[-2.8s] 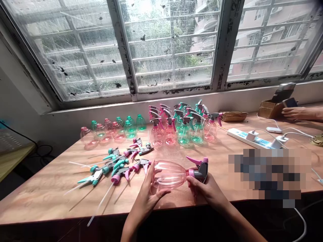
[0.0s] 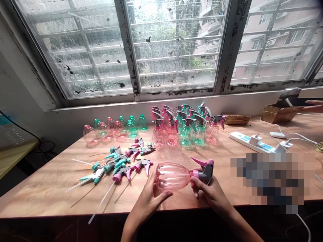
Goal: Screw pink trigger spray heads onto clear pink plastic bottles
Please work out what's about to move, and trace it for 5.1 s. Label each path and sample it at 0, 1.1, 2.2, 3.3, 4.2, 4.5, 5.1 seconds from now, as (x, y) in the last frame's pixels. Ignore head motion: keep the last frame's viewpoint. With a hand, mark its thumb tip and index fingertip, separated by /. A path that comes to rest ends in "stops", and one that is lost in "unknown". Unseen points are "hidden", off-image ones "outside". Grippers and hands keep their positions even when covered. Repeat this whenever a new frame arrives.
right hand: (190, 176)/(191, 174) (193, 175)/(194, 178) stops

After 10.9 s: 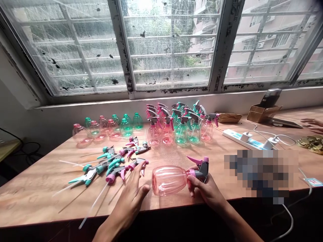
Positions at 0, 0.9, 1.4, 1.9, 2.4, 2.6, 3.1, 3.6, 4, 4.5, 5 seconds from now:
right hand: (189, 176)/(190, 175) (185, 178)/(185, 174) (186, 178)/(186, 173) (186, 184)/(186, 177) (185, 181)/(186, 179) stops

